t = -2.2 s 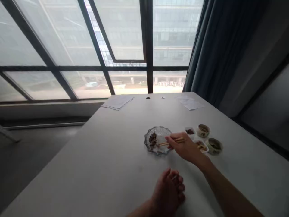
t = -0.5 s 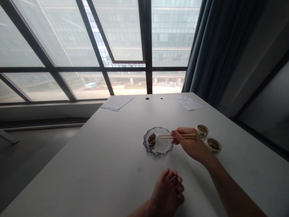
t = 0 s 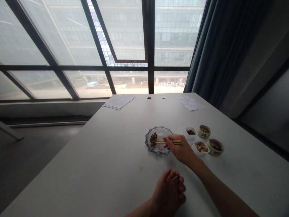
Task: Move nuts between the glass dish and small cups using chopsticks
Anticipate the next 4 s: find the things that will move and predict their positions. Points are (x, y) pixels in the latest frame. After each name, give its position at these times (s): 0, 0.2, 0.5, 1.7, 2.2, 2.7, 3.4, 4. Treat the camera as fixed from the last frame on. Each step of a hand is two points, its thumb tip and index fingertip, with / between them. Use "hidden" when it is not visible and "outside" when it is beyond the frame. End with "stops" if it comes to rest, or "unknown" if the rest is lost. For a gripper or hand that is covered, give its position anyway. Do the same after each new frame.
pair of wooden chopsticks: (169, 142) (169, 142) (183, 134) (211, 124) (173, 138) (171, 138) (172, 138) (214, 124)
right hand: (163, 137)/(165, 147) (164, 136)/(166, 147) (176, 128)/(175, 135) (202, 116)/(201, 122) (167, 133)/(170, 143) (166, 135)/(168, 142) (168, 131)/(168, 140) (207, 117)/(206, 123)

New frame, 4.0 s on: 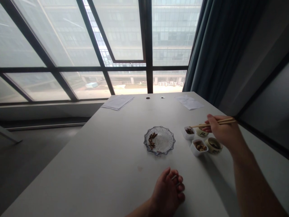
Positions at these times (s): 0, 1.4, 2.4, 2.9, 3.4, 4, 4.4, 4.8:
pair of wooden chopsticks: (213, 123) (171, 137) (210, 123) (173, 136) (170, 138) (215, 122) (207, 125) (193, 130)
right hand: (206, 116)/(205, 122) (167, 133)/(165, 140) (202, 116)/(202, 122) (168, 132)/(169, 141) (166, 133)/(166, 141) (208, 113)/(206, 119) (201, 118)/(201, 125) (185, 123)/(183, 129)

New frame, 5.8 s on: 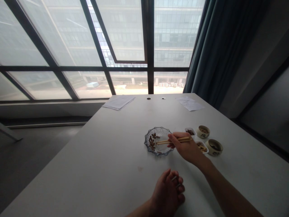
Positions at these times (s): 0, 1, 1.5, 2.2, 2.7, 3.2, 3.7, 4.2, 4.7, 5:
pair of wooden chopsticks: (173, 141) (211, 124) (172, 143) (179, 136) (214, 125) (199, 126) (172, 137) (185, 131) (211, 125) (202, 125)
small dark nut: hidden hidden hidden (158, 137) (191, 125) hidden hidden hidden hidden hidden
right hand: (168, 134)/(170, 145) (203, 116)/(201, 121) (166, 139)/(168, 147) (173, 130)/(172, 138) (205, 118)/(204, 123) (192, 120)/(190, 125) (168, 133)/(169, 141) (179, 124)/(178, 130) (204, 118)/(204, 124) (194, 119)/(193, 124)

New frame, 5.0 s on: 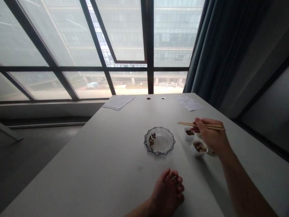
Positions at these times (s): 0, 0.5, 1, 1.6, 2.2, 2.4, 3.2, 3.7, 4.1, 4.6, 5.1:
pair of wooden chopsticks: (201, 125) (170, 139) (176, 136) (213, 126) (194, 129) (174, 138) (169, 139) (194, 128) (208, 127) (197, 128) (180, 137)
small dark nut: hidden hidden (157, 136) (189, 129) hidden hidden hidden hidden hidden hidden hidden
small dark nut: hidden hidden hidden hidden hidden hidden hidden (170, 124) (189, 128) hidden hidden
right hand: (193, 119)/(192, 124) (166, 134)/(165, 140) (172, 129)/(171, 136) (205, 119)/(205, 125) (187, 122)/(186, 128) (170, 132)/(169, 140) (167, 134)/(165, 140) (188, 120)/(186, 126) (201, 121)/(201, 126) (191, 121)/(189, 126) (174, 131)/(174, 138)

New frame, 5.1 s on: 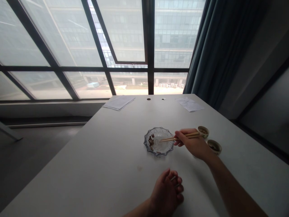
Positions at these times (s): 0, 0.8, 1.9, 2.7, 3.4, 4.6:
pair of wooden chopsticks: (180, 137) (184, 134) (208, 128) hidden (167, 145) (209, 127)
right hand: (174, 131)/(174, 138) (178, 127)/(177, 134) (201, 124)/(201, 127) unknown

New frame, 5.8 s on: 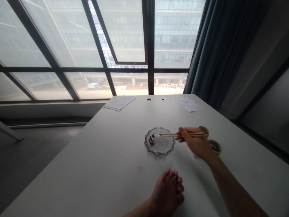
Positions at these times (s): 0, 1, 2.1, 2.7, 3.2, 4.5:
pair of wooden chopsticks: (184, 134) (206, 125) (186, 133) (204, 127) (183, 134) (197, 129)
right hand: (178, 128)/(177, 134) (198, 118)/(197, 123) (181, 125)/(179, 132) (199, 122)/(199, 128) (178, 129)/(177, 136) (190, 122)/(186, 127)

